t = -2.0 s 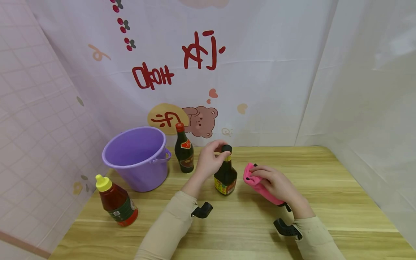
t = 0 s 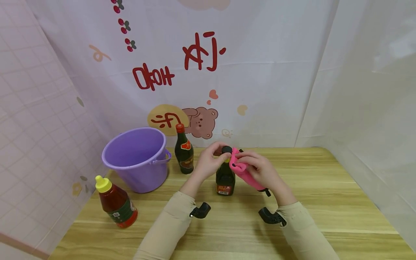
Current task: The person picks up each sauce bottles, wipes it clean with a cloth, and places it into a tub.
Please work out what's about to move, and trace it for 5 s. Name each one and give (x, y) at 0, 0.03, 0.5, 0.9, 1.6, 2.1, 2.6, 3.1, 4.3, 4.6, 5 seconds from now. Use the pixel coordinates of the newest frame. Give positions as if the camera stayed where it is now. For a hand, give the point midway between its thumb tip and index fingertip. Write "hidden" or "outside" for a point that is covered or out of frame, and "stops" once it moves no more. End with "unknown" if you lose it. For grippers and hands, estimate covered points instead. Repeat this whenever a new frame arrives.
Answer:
pink cloth with black trim: (246, 173) (246, 173) (247, 180) (249, 184) (249, 193) (251, 193) (252, 175) (244, 173) (249, 187) (249, 191) (246, 194)
right hand: (241, 165) (241, 166) (244, 173) (246, 177) (243, 188) (248, 187) (248, 165) (241, 164) (246, 181) (244, 185) (240, 191)

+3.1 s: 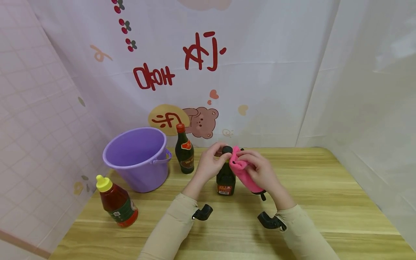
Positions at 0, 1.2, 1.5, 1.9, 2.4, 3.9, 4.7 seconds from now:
pink cloth with black trim: (244, 173) (249, 187) (249, 192) (247, 194) (247, 194) (261, 188) (269, 180)
right hand: (241, 164) (246, 181) (244, 185) (240, 191) (242, 191) (257, 180) (267, 172)

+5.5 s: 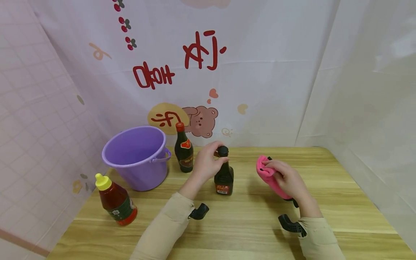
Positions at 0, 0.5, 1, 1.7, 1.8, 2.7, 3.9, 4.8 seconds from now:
dark soy sauce bottle with black cap: (224, 175) (206, 159) (169, 127) (145, 124) (146, 127) (153, 142) (152, 146) (151, 148)
left hand: (228, 154) (207, 135) (161, 93) (136, 92) (138, 96) (148, 124) (148, 134) (148, 131)

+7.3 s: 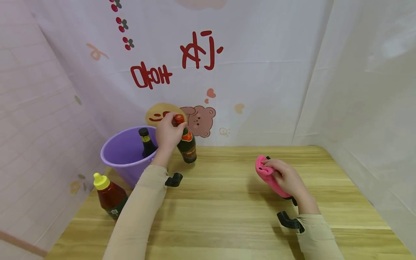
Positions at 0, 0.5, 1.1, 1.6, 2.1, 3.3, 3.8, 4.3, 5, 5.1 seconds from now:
green sauce bottle with red cap: (186, 142) (208, 149) (222, 166) (224, 169) stops
pink cloth with black trim: (270, 179) (272, 179) (271, 179) (271, 179) (268, 177) (240, 167) (243, 173) (246, 183) (247, 189) (247, 189)
left hand: (183, 119) (208, 126) (227, 144) stops
right hand: (269, 170) (271, 170) (270, 169) (269, 170) (267, 168) (238, 158) (240, 165) (242, 175) (244, 181) (243, 182)

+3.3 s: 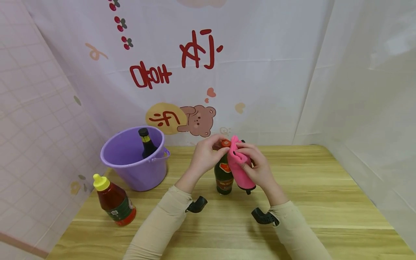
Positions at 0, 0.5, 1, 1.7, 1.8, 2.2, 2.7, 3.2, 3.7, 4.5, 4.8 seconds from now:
pink cloth with black trim: (240, 168) (243, 173) (246, 183) (248, 190) (247, 190) (247, 192) (246, 195) (246, 197) (250, 169) (246, 181) (248, 187)
right hand: (238, 158) (240, 165) (243, 175) (244, 181) (244, 182) (243, 185) (239, 189) (241, 191) (247, 160) (242, 173) (244, 178)

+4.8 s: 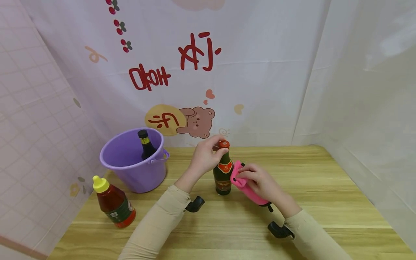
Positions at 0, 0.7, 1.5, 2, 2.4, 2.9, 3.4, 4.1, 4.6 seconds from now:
pink cloth with black trim: (246, 188) (244, 194) (241, 197) (248, 193) (251, 181) (251, 172) (239, 165) (241, 179) (245, 186)
right hand: (242, 179) (239, 187) (237, 195) (244, 187) (248, 173) (248, 162) (238, 155) (237, 171) (241, 177)

